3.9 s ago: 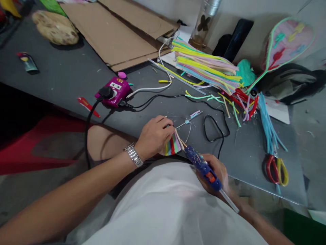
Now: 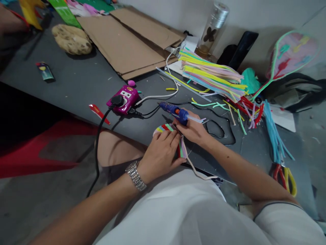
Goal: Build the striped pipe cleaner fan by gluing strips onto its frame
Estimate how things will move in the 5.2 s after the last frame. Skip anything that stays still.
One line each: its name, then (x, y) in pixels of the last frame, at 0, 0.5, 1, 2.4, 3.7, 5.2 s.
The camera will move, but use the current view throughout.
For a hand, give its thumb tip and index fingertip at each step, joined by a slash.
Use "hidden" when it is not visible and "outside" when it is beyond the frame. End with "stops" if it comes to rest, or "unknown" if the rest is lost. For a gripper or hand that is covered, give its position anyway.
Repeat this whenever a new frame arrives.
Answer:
blue hot glue gun: (176, 113) (171, 125) (196, 109) (199, 132) (206, 160) (205, 131)
long peach pipe cleaner: (196, 172) (196, 172) (197, 175) (197, 174) (191, 160) (192, 182)
left hand: (187, 159)/(182, 134) (186, 159)/(180, 138) (186, 159)/(182, 135) (182, 164)/(183, 144) (183, 163)/(184, 146) (180, 159)/(183, 161)
right hand: (176, 121)/(176, 122) (172, 128)/(173, 126) (186, 117)/(184, 116) (193, 140)/(193, 138) (195, 167)/(200, 166) (197, 137)/(197, 134)

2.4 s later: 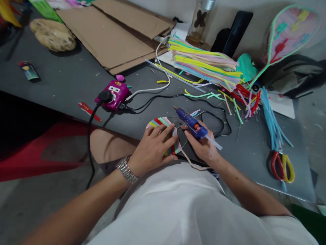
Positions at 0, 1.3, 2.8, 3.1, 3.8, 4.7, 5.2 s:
blue hot glue gun: (192, 124) (200, 151) (199, 123) (198, 124) (188, 129) (185, 133) (184, 132)
long peach pipe cleaner: (193, 165) (185, 152) (186, 173) (186, 173) (191, 167) (186, 177) (194, 161)
left hand: (177, 156)/(177, 137) (178, 155)/(178, 139) (175, 152)/(177, 153) (173, 153)/(175, 154) (174, 152)/(177, 152) (173, 154)/(175, 156) (173, 151)/(176, 153)
right hand: (187, 132)/(187, 131) (189, 159)/(195, 157) (191, 128)/(191, 126) (191, 130)/(192, 127) (185, 135)/(185, 133) stops

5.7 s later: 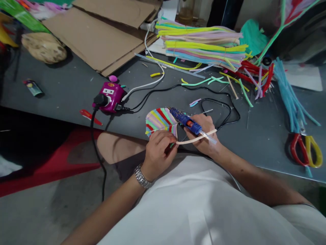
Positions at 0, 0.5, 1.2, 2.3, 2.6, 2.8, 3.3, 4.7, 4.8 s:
blue hot glue gun: (186, 122) (209, 130) (200, 142) (201, 150) (201, 150) (201, 150) (201, 152) (201, 156) (201, 156)
long peach pipe cleaner: (195, 140) (191, 161) (191, 163) (189, 161) (188, 161) stops
left hand: (176, 143)/(176, 145) (176, 148)/(176, 150) (175, 150)/(177, 152) stops
right hand: (186, 127)/(185, 124) (206, 142)/(204, 144) (201, 152)/(201, 151) (201, 156)/(210, 161) (201, 157)/(208, 162) (201, 156)/(209, 162) (200, 158)/(207, 162) (199, 161)/(207, 163) (199, 161)/(208, 163)

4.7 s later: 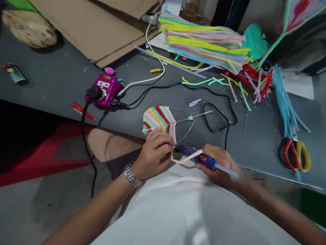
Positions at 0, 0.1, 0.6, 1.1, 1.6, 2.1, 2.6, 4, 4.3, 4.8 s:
blue hot glue gun: (199, 157) (199, 157) (199, 158) (199, 141) (193, 139) (194, 137) (256, 125) (259, 137) stops
long peach pipe cleaner: (185, 160) (185, 160) (185, 161) (184, 161) (188, 154) (189, 144) (180, 135) (184, 115) (187, 119) (185, 119)
left hand: (172, 151)/(173, 154) (172, 151)/(173, 154) (172, 151)/(173, 154) (171, 150)/(173, 153) (171, 148)/(175, 149) (170, 145)/(174, 146) (170, 143)/(174, 142) (173, 138)/(173, 139) (172, 137)/(174, 140) (170, 141)/(176, 137)
right hand: (196, 163)/(205, 165) (196, 163)/(205, 165) (197, 163)/(204, 165) (191, 150)/(193, 144) (187, 147)/(188, 141) (188, 145)/(188, 141) (251, 127)/(238, 127) (176, 129)/(177, 132) (185, 139)/(180, 140) (180, 147)/(175, 145)

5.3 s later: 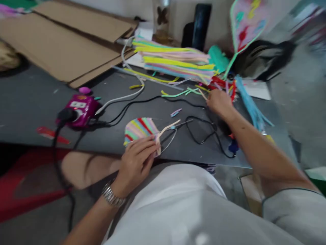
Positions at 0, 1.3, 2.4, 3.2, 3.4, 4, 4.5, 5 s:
striped pipe cleaner fan on wire frame: (143, 135) (140, 133) (139, 133) (131, 138) (108, 134) (127, 143) (124, 144) (124, 150)
long peach pipe cleaner: (167, 128) (165, 131) (163, 130) (151, 131) (133, 120) (140, 120) (136, 125) (142, 132)
short wooden stick: (204, 96) (169, 154) (168, 162) (164, 137) (153, 103) (150, 103) (147, 105) (155, 117)
left hand: (152, 153)/(161, 148) (157, 146)/(160, 146) (156, 145)/(159, 145) (133, 150)/(140, 145) (111, 119)/(116, 115) (131, 119)/(133, 123) (132, 124)/(133, 121) (129, 130)/(131, 129)
right hand: (205, 96)/(207, 102) (165, 152)/(163, 157) (166, 158)/(161, 161) (160, 140)/(156, 146) (140, 116)/(140, 120) (140, 117)/(143, 123) (133, 119)/(141, 121) (147, 128)/(150, 132)

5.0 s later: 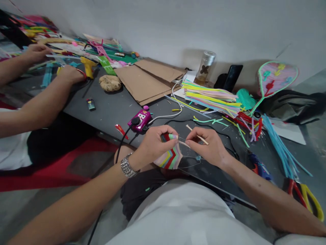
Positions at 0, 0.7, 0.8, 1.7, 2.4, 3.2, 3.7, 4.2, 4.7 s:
striped pipe cleaner fan on wire frame: (170, 152) (169, 157) (168, 157) (166, 154) (167, 153) (166, 155) (169, 153) (174, 147) (173, 150)
long peach pipe cleaner: (183, 143) (181, 149) (181, 149) (180, 149) (181, 150) (187, 152) (192, 151) (197, 143) (185, 154)
short wooden stick: (197, 135) (193, 139) (192, 138) (192, 155) (184, 160) (208, 152) (217, 150) (224, 144) (200, 151)
left hand: (176, 139)/(176, 139) (175, 143)/(174, 145) (174, 142)/(173, 144) (162, 142)/(163, 143) (164, 157)/(169, 154) (145, 157)/(141, 157) (156, 154)/(153, 143) (158, 144)/(164, 144) (177, 154)/(182, 152)
right hand: (188, 141)/(188, 144) (186, 145)/(186, 149) (185, 145)/(186, 149) (189, 158)/(184, 158) (182, 162)/(179, 165) (203, 156)/(201, 156) (212, 155)/(206, 155) (216, 148)/(213, 148) (198, 155)/(190, 152)

